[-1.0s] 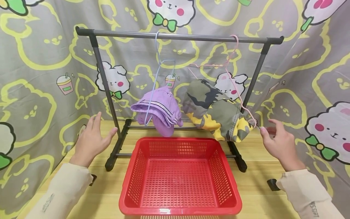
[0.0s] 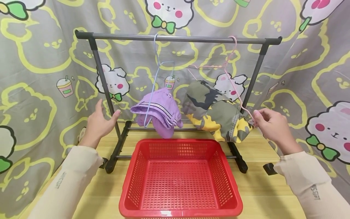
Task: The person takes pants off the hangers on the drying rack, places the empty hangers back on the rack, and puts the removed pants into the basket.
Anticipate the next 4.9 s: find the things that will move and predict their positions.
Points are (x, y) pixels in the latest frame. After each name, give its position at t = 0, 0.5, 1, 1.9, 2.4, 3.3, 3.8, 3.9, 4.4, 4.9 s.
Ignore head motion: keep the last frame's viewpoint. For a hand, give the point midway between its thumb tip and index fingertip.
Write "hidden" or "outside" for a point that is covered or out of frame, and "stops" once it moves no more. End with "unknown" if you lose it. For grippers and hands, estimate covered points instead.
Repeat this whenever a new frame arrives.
left hand: (107, 104) (107, 97) (108, 96) (109, 96) (108, 97) (108, 100) stops
right hand: (257, 116) (251, 109) (246, 106) (239, 105) (242, 103) (246, 101) (251, 101) stops

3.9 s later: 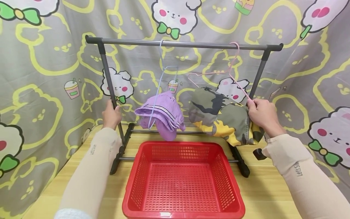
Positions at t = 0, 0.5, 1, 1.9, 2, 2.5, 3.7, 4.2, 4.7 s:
camouflage pants: (224, 116) (224, 116) (224, 115) (224, 113) (224, 113) (224, 111) (226, 110) (228, 110) (229, 112)
pink wire hanger: (228, 75) (228, 74) (227, 73) (228, 70) (228, 69) (229, 67) (232, 65) (235, 66) (235, 66)
right hand: (253, 105) (253, 103) (253, 102) (254, 100) (254, 100) (255, 98) (258, 96) (262, 97) (264, 99)

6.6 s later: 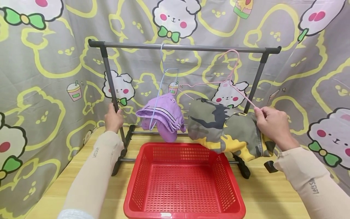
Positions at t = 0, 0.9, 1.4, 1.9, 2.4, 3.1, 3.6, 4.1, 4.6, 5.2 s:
camouflage pants: (229, 130) (227, 135) (227, 137) (228, 137) (229, 138) (229, 139) stops
pink wire hanger: (230, 84) (226, 91) (225, 92) stops
left hand: (116, 107) (118, 100) (131, 90) (150, 92) (172, 101) (189, 120) (195, 125) (203, 129) stops
right hand: (260, 114) (259, 119) (258, 121) (259, 121) (261, 121) (262, 122) (261, 122) stops

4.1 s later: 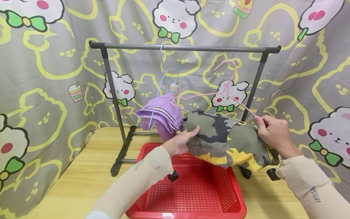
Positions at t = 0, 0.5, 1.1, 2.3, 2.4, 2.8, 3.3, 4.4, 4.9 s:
pink wire hanger: (226, 94) (225, 95) (225, 95) (225, 96) (225, 96) (225, 94) (224, 93) (221, 97) (216, 99)
left hand: (203, 130) (203, 132) (205, 130) (207, 135) (207, 135) (206, 136) (204, 134) stops
right hand: (261, 122) (260, 123) (260, 123) (258, 123) (258, 123) (258, 123) (256, 121) (257, 126) (255, 127)

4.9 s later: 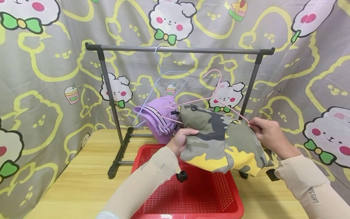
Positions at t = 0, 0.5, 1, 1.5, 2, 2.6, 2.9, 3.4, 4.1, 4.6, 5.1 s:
camouflage pants: (221, 140) (219, 139) (217, 139) (216, 139) (213, 139) (211, 140) (210, 141) (210, 145) (208, 147) (205, 158) (208, 158)
pink wire hanger: (212, 100) (209, 102) (209, 102) (210, 102) (212, 102) (216, 101) (219, 101) (222, 100) (224, 101) (229, 98) (232, 95)
left hand: (200, 133) (200, 133) (198, 132) (197, 133) (195, 133) (193, 133) (192, 133) (191, 135) (189, 138) (185, 140) (189, 138)
right hand: (251, 127) (249, 128) (249, 127) (250, 128) (252, 127) (254, 127) (255, 126) (259, 126) (260, 126) (265, 124) (265, 122)

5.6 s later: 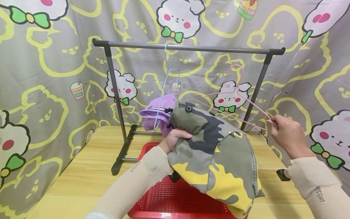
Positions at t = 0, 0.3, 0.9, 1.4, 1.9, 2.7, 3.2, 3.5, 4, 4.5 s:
camouflage pants: (214, 155) (211, 152) (204, 147) (201, 152) (199, 159) (198, 167) (195, 173) (193, 174) (191, 175) (189, 176)
left hand: (195, 137) (193, 137) (191, 137) (188, 140) (189, 145) (187, 152) (185, 160) (184, 161) (180, 153) (173, 152)

